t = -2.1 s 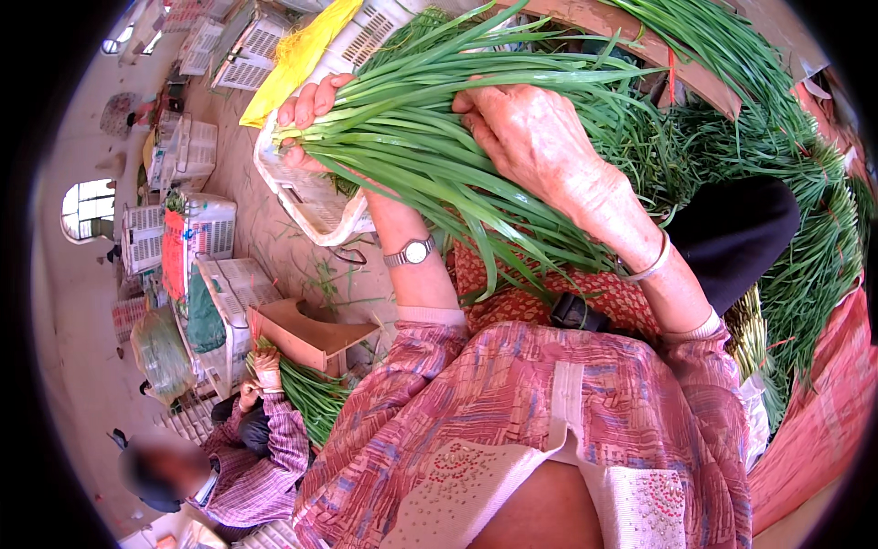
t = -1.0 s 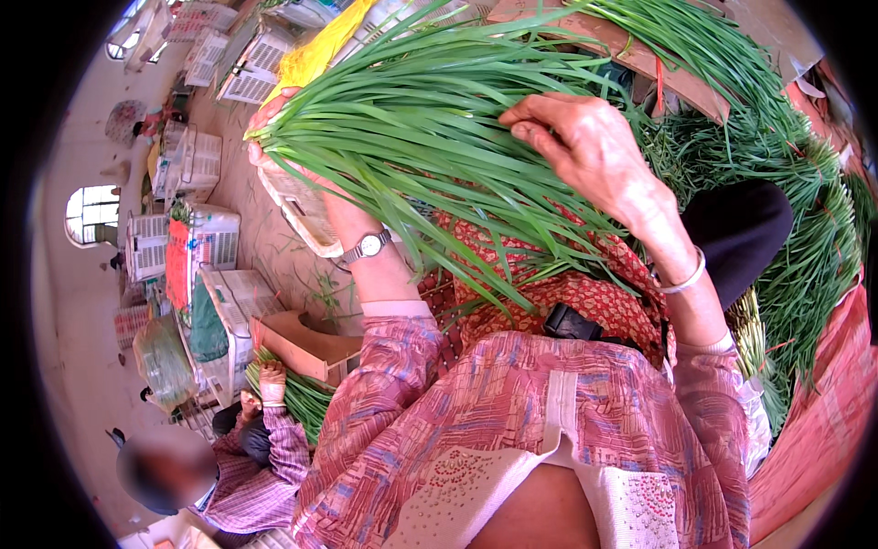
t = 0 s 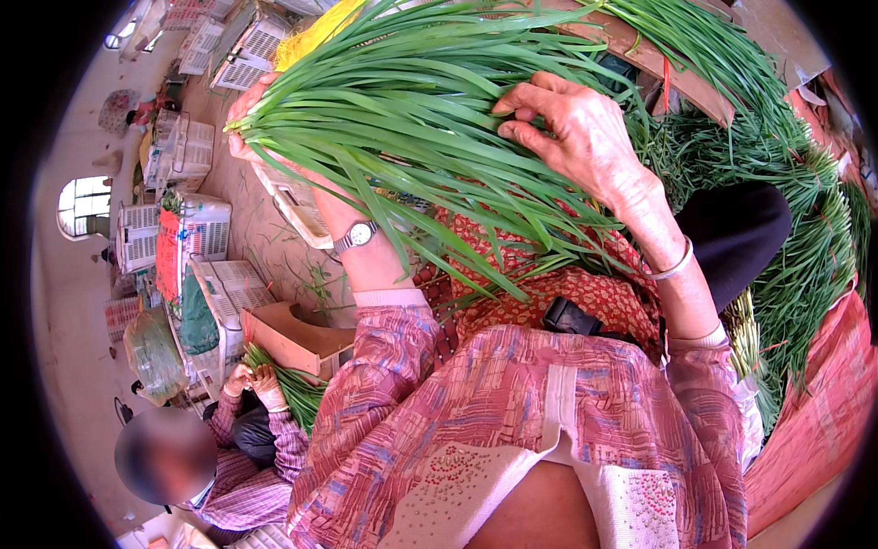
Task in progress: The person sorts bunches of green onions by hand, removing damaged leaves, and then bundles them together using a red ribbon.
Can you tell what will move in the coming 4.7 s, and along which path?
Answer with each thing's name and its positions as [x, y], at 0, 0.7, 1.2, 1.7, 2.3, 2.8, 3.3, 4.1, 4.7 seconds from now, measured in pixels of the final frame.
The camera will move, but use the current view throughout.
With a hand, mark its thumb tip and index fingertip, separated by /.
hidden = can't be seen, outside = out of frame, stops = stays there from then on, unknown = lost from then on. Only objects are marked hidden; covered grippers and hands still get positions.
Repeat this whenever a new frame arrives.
bunch of green onions: [405, 117] [339, 22] outside hidden [652, 8] [667, 19] [681, 23] [691, 28] [689, 32]
right hand: [508, 130]/[512, 115] [609, 112]/[626, 122] unknown

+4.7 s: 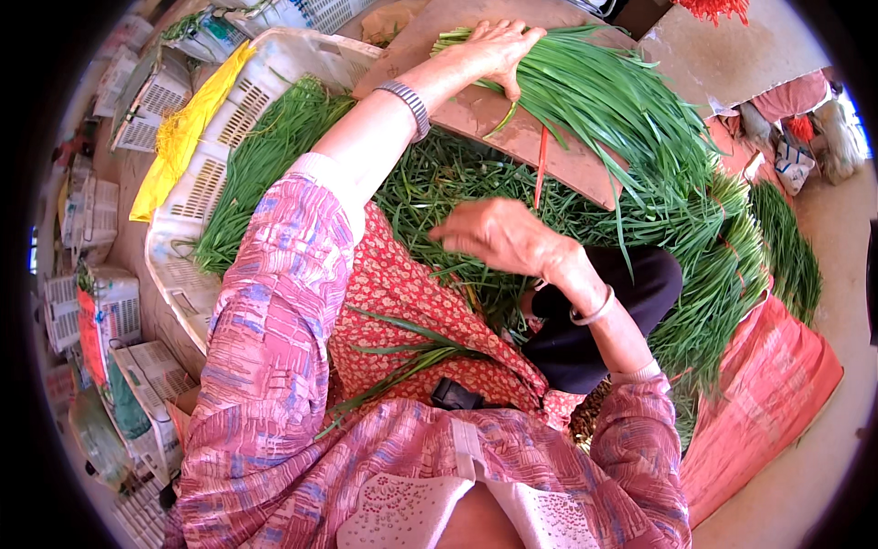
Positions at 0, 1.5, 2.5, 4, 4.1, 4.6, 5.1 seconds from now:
bunch of green onions: [583, 89] [599, 93] [574, 92] [606, 124] [611, 129] [599, 115] [586, 121]
red ribbon: [540, 165] [542, 128] [538, 70] [528, 100] [527, 103] [534, 93] [545, 102]
left hand: [507, 93]/[543, 34] [511, 92]/[543, 30] [532, 12]/outside [568, 64]/[546, 51] [562, 62]/[543, 49] [549, 45]/[545, 45] [546, 63]/[543, 60]
right hand: [454, 249]/[439, 236] [527, 175]/[522, 167] [551, 46]/[557, 49] [552, 76]/[553, 75] stops

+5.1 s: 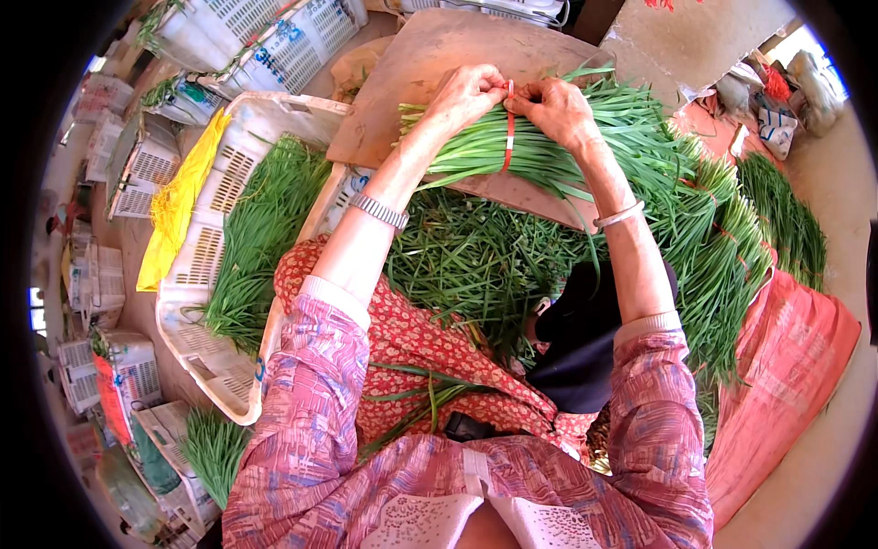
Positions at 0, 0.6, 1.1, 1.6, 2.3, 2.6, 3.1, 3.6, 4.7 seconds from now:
bunch of green onions: [556, 144] [556, 147] [561, 146] [561, 146] [603, 153] [568, 155] [561, 153] [544, 142] [441, 146]
red ribbon: [510, 135] [517, 134] [515, 129] [514, 126] [523, 122] [506, 139] [543, 71] [552, 86] [469, 177]
left hand: [506, 93]/[503, 90] [510, 98]/[513, 95] [521, 147]/[511, 98] [519, 146]/[510, 103] [508, 145]/[513, 112] [544, 109]/[524, 101] [541, 86]/[532, 94] [540, 109]/[533, 112] [339, 64]/[450, 37]
right hand: [507, 107]/[518, 105] [508, 112]/[514, 106] [509, 109]/[522, 107] [511, 100]/[520, 96] [540, 54]/[540, 57] [539, 59]/[537, 60] [552, 53]/[549, 53] [558, 69]/[562, 69] [545, 114]/[504, 123]

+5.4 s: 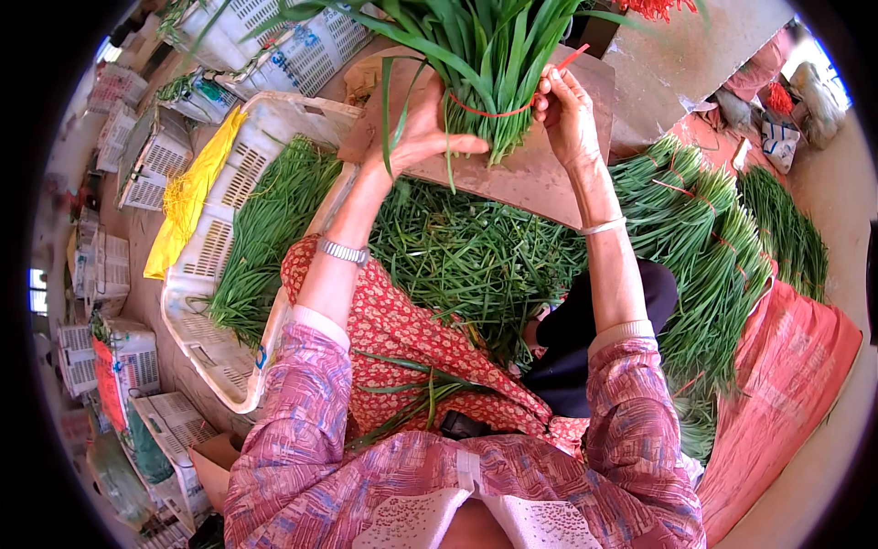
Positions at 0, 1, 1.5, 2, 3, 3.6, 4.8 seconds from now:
bunch of green onions: [487, 62] [575, 108] [606, 150] [599, 147] [607, 151] [766, 276] [686, 249]
red ribbon: [508, 111] [545, 104] [539, 141] [532, 127] [559, 153] [779, 265] [728, 183]
red woven sack: [782, 384] [782, 384] [782, 384] [782, 384] [782, 384] [782, 384] [763, 396]
left hand: [489, 123]/[476, 70] [593, 27]/[588, 23] [499, 170]/[509, 100] [505, 170]/[521, 101] [518, 155]/[523, 110] [750, 250]/[814, 268] [716, 179]/[708, 194]
right hand: [554, 70]/[540, 71] [569, 110]/[549, 103] [534, 72]/[520, 72] [533, 70]/[524, 72] [526, 195]/[537, 169] [749, 280]/[807, 271] [739, 307]/[740, 310]

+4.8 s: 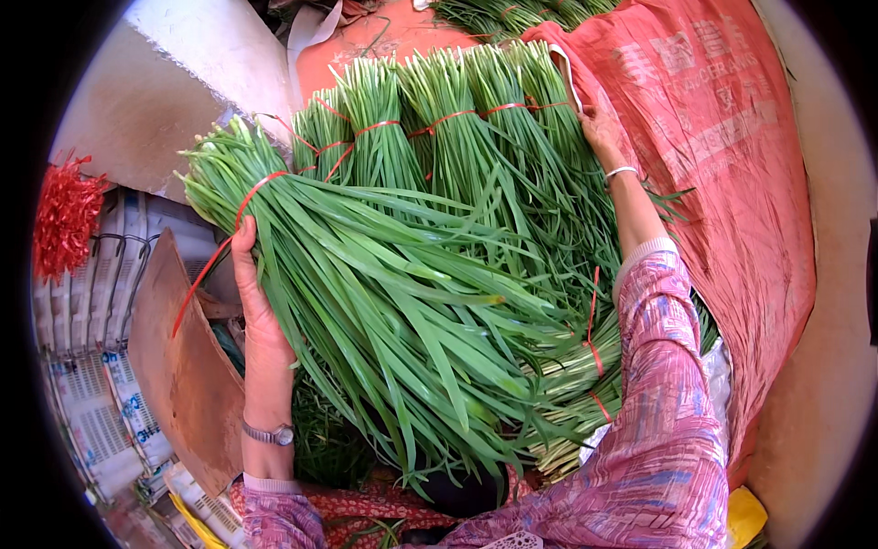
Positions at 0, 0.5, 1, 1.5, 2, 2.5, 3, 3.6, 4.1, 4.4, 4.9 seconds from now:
bunch of green onions: [364, 281] [455, 248] [485, 277] [581, 261] [617, 162] [617, 162] [617, 162] hidden hidden hidden hidden
red ribbon: [250, 196] [404, 141] [458, 172] [552, 130] [631, 102] hidden hidden hidden hidden hidden hidden
red woven sack: [713, 158] [720, 137] [724, 182] [779, 162] [773, 187] [741, 161] [729, 221] stops
left hand: [241, 221]/[289, 207] [428, 153]/[463, 153] [484, 184]/[505, 184] [586, 130]/[591, 137] [510, 180]/[519, 180] [309, 351]/[324, 317] [342, 427]/[317, 407] [321, 454]/[299, 433] [286, 521]/[268, 490] unknown
right hand: [579, 115]/[586, 112] [677, 11]/[690, 17] [625, 197]/[639, 177] [741, 52]/[751, 53] [717, 69]/[724, 66] [591, 99]/[575, 66] [327, 332]/[326, 329] [394, 322]/[393, 304] [473, 332]/[471, 325] [461, 342]/[466, 331] [455, 345]/[457, 339]

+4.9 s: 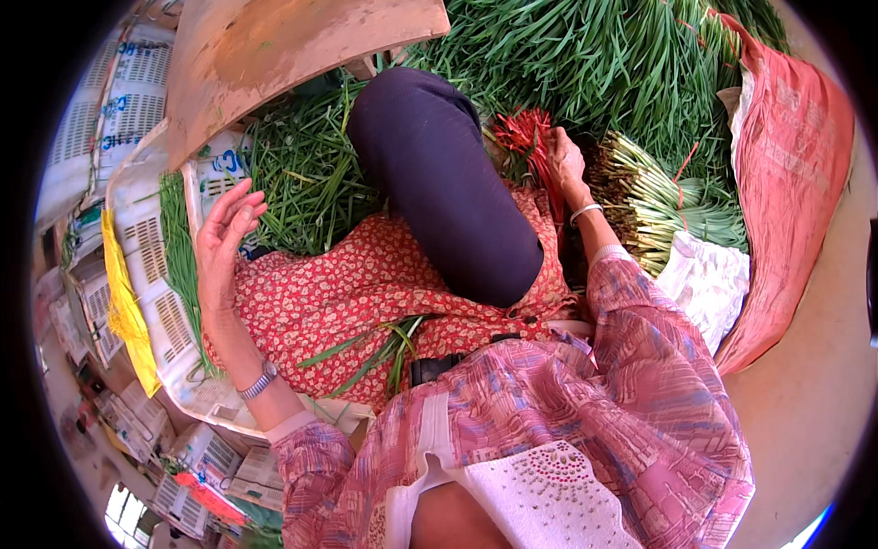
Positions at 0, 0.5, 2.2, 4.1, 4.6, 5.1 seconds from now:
red ribbon: [551, 172] hidden outside stops
bunch of green onions: hidden hidden [232, 312] [192, 333] [119, 325] [152, 395]
left hand: [249, 207]/[249, 183] [262, 198]/[265, 177] [226, 349]/[235, 344] [173, 337]/[175, 341] [80, 327]/[69, 340] unknown
right hand: [548, 138]/[549, 137] [528, 129]/[527, 114] [204, 346]/[183, 330] [186, 337]/[169, 322] [103, 313]/[95, 292] [67, 343]/[71, 332]

